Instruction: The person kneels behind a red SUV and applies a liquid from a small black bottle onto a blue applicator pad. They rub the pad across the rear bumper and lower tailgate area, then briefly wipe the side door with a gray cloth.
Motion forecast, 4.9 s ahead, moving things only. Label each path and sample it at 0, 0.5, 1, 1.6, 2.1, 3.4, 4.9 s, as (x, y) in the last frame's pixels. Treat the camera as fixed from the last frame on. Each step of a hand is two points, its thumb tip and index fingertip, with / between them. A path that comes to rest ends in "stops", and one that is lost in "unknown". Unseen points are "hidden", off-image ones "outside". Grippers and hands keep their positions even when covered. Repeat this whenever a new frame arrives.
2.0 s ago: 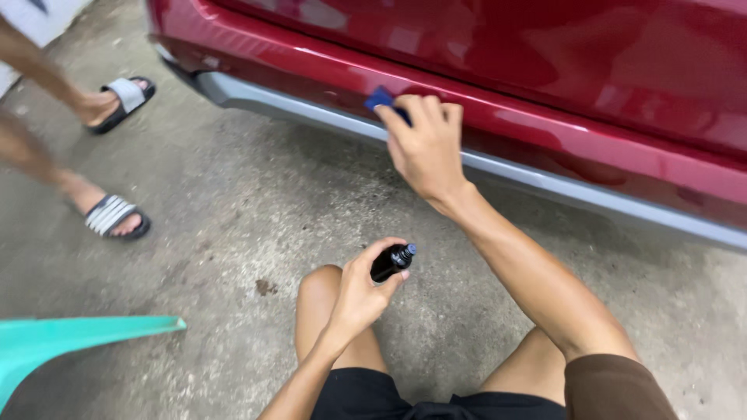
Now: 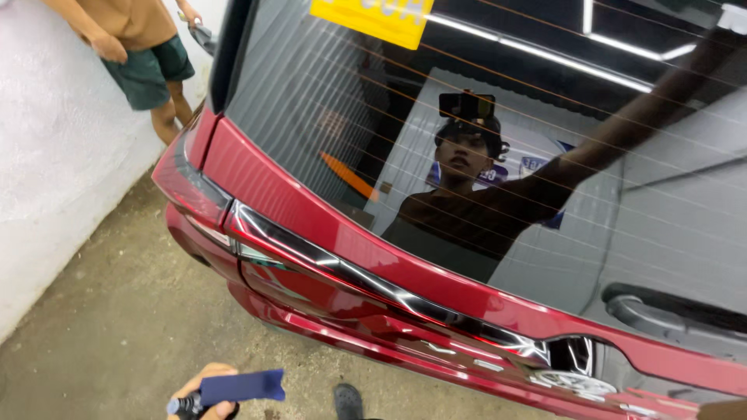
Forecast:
small black bottle: (194, 406) (79, 331) outside (0, 109) (32, 37) outside outside
blue applicator pad: (243, 386) (130, 325) (36, 247) (36, 121) (56, 52) outside outside
gray microfiber cloth: hidden hidden (230, 301) (103, 119) (107, 77) (225, 55) (300, 30)
left hand: (236, 400)/(237, 372) (111, 336)/(125, 316) (15, 251)/(38, 240) (22, 119)/(41, 118) (44, 47)/(62, 52) outside outside

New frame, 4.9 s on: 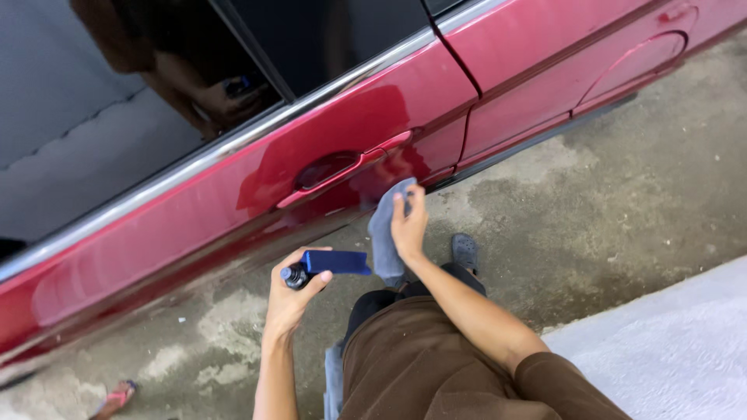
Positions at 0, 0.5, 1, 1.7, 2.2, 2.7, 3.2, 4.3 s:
small black bottle: (298, 275) (276, 275) (284, 268) (300, 273) (292, 276) (292, 275) (290, 275) (655, 183)
blue applicator pad: (337, 262) (318, 266) (325, 262) (341, 267) (332, 267) (334, 267) (332, 267) (687, 203)
gray microfiber cloth: (389, 231) (419, 208) (426, 211) (446, 221) (439, 219) (440, 219) (430, 197) (685, 215)
left hand: (332, 272)/(328, 251) (312, 279)/(311, 258) (317, 274)/(317, 252) (335, 280)/(335, 259) (326, 280)/(326, 258) (328, 280)/(327, 258) (326, 279)/(325, 257) (681, 212)/(682, 189)
right hand: (400, 196)/(408, 190) (446, 164)/(445, 167) (456, 165)/(456, 165) (459, 166)/(457, 164) (457, 157)/(452, 166) (454, 165)/(455, 168) (446, 162)/(461, 153) (686, 186)/(690, 176)

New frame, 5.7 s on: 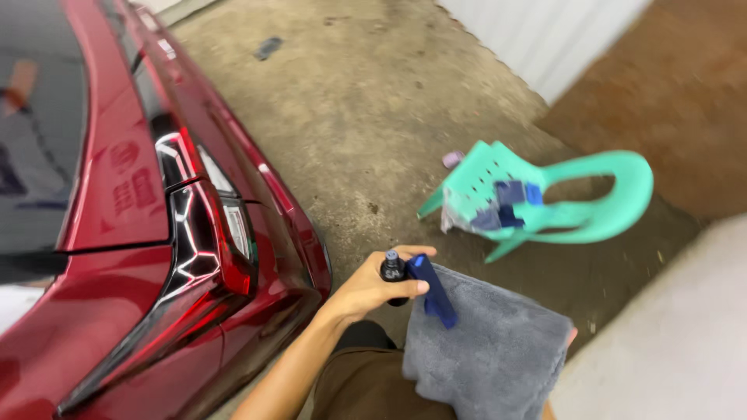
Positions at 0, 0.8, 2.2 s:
small black bottle: (393, 274) (293, 136) (271, 177)
blue applicator pad: (432, 291) (319, 121) (251, 142)
gray microfiber cloth: (488, 348) (392, 123) hidden
left hand: (426, 291)/(434, 261) (318, 122)/(309, 118) (261, 140)/(255, 153)
right hand: (507, 318)/(493, 311) (392, 83)/(381, 97) outside

